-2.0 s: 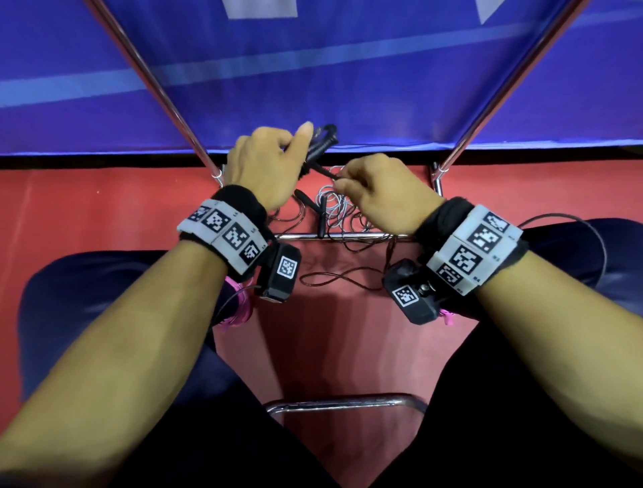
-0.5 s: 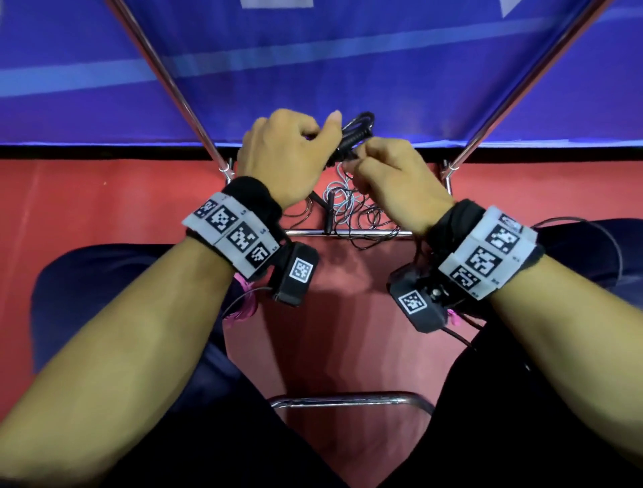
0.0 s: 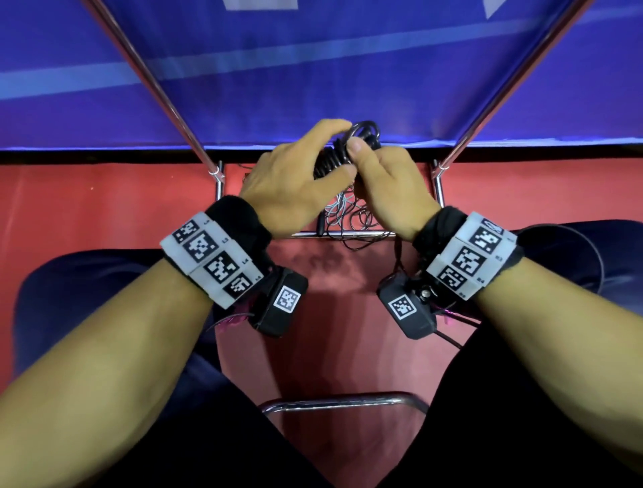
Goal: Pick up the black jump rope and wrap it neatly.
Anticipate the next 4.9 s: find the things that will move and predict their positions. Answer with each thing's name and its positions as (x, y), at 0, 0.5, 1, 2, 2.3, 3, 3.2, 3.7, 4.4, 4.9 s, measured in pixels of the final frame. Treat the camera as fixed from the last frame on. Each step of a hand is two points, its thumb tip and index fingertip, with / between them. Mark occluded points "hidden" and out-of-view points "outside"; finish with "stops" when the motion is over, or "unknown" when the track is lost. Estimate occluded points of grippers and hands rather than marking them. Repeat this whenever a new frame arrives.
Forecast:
black jump rope, coiled around its handles: (334, 158) (329, 176) (338, 149) (346, 198) (340, 219) (364, 216) (361, 194) (342, 175) (337, 163) (332, 167)
left hand: (355, 168)/(353, 135) (333, 127)/(341, 162) (342, 116)/(325, 155) (351, 171)/(323, 214) (358, 243)/(336, 227) (388, 214)/(347, 229) (366, 157)/(352, 203) (341, 146)/(310, 191) (348, 148)/(338, 160) (343, 190)/(349, 141)
right hand: (352, 137)/(362, 194) (342, 136)/(353, 191) (354, 172)/(355, 159) (354, 208)/(373, 188) (352, 233)/(358, 227) (360, 188)/(380, 179) (365, 151)/(379, 162) (349, 177)/(372, 190) (346, 164)/(369, 179) (350, 154)/(366, 171)

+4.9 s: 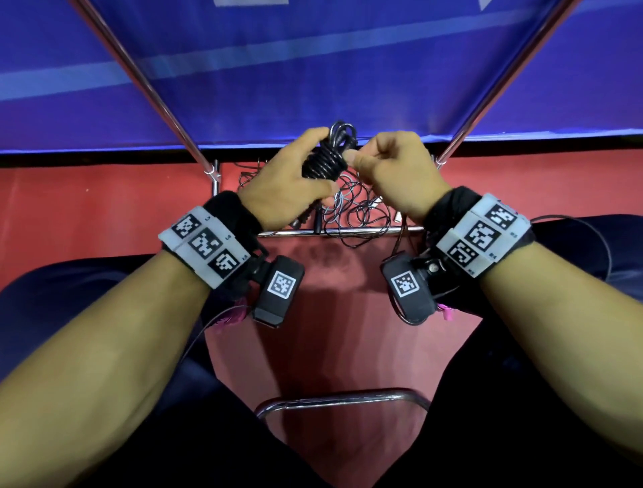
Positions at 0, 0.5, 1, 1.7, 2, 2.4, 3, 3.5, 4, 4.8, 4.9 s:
black jump rope, coiled around its handles: (325, 164) (328, 162) (321, 180) (319, 164) (335, 181) (350, 228) (339, 154) (332, 178) (340, 188) (359, 213) (363, 210)
left hand: (337, 187)/(342, 138) (329, 183)/(331, 126) (339, 173)/(352, 142) (336, 166)/(323, 170) (341, 195)/(333, 177) (361, 241)/(344, 228) (364, 144)/(356, 180) (341, 141)/(342, 170) (342, 154)/(352, 171) (353, 186)/(347, 216) (356, 190)/(352, 214)
right hand: (343, 151)/(360, 168) (340, 132)/(355, 155) (318, 160)/(343, 165) (359, 190)/(369, 197) (348, 206)/(355, 209) (348, 239)/(344, 228) (351, 152)/(371, 175) (362, 180)/(380, 198) (359, 197)/(362, 184) (354, 223)/(353, 227) (352, 221)/(352, 226)

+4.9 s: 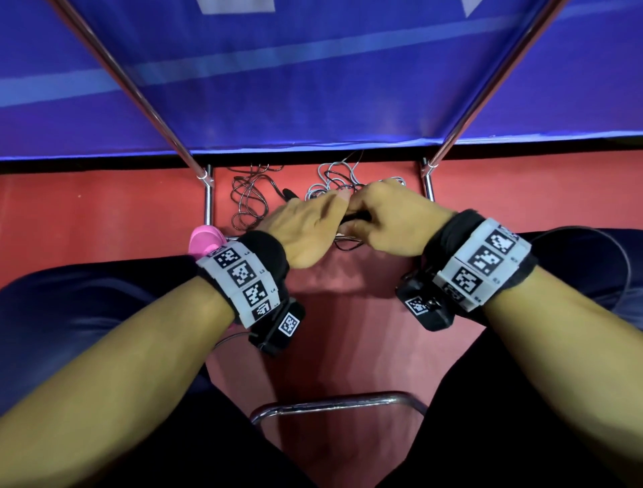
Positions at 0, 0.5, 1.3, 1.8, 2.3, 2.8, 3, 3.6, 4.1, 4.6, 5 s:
black jump rope, coiled around its handles: (352, 216) (341, 227) (326, 198) (330, 193) (326, 177) (314, 199) (312, 192) (315, 184) stops
left hand: (344, 196)/(340, 220) (357, 254)/(338, 236) (344, 160)/(342, 161) (346, 145)/(339, 144) (349, 181)/(337, 184) (322, 131)/(322, 159) (310, 126)/(326, 158) (321, 135)/(335, 139) (318, 121)/(339, 133) (311, 114)/(338, 140) (317, 122)/(340, 138)
right hand: (341, 227)/(341, 232) (337, 239)/(356, 243) (347, 149)/(351, 153) (374, 113)/(346, 124) (388, 103)/(390, 131) (387, 107)/(376, 112) (367, 127)/(347, 123) (348, 146)/(355, 143) (334, 149)/(334, 137) (328, 153)/(330, 143) (330, 150)/(333, 152)

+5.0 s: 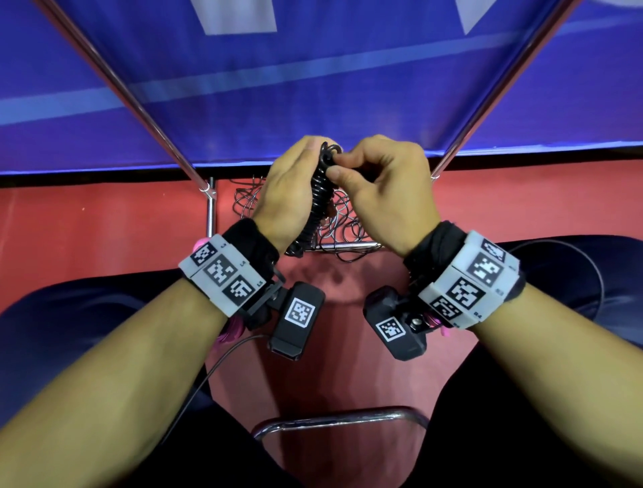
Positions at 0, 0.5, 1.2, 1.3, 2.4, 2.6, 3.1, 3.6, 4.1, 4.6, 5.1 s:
black jump rope, coiled around its handles: (318, 201) (321, 201) (319, 208) (319, 210) (318, 222) (312, 207) (315, 214) (329, 197) (313, 201) (316, 201) (333, 219)
left hand: (318, 140)/(341, 155) (335, 139)/(353, 131) (337, 153)/(356, 156) (337, 153)/(355, 158) (330, 157)/(351, 160) (313, 142)/(333, 153) (330, 151)/(344, 158) (347, 199)/(340, 188) (307, 218)/(306, 206) (317, 221)/(318, 212) (348, 209)/(348, 201)
right hand: (331, 168)/(334, 170) (346, 161)/(349, 164) (346, 171)/(349, 173) (348, 170)/(347, 172) (329, 169)/(350, 167) (337, 153)/(334, 150) (332, 174)/(349, 167) (327, 173)/(351, 211) (316, 216)/(339, 234) (318, 215)/(344, 233) (322, 171)/(347, 196)

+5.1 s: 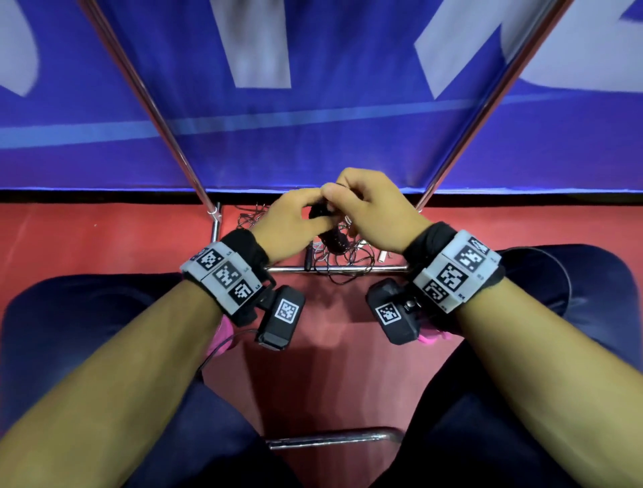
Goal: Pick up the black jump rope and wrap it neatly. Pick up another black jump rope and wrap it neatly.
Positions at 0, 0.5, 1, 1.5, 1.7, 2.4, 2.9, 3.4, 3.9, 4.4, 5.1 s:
black jump rope, coiled around its handles: (330, 229) (319, 181) (360, 14) outside outside outside outside outside stops
left hand: (342, 218)/(342, 213) (330, 114)/(336, 125) unknown
right hand: (323, 187)/(342, 207) (351, 114)/(365, 104) unknown

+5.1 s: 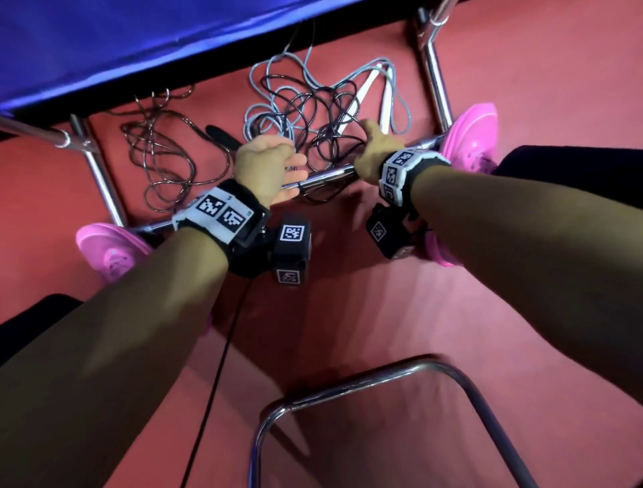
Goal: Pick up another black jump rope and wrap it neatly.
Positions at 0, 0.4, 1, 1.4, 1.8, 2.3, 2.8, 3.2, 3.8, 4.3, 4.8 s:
black jump rope, loose and tangled: (323, 129) (326, 137) (353, 173) hidden hidden hidden hidden hidden hidden hidden hidden
left hand: (289, 145)/(297, 140) (265, 152)/(275, 149) (210, 149)/(199, 108) (248, 271)/(168, 113) (393, 380)/(247, 134) (449, 386)/(378, 240) unknown
right hand: (354, 155)/(360, 128) (367, 151)/(357, 152) (343, 63)/(442, 40) unknown

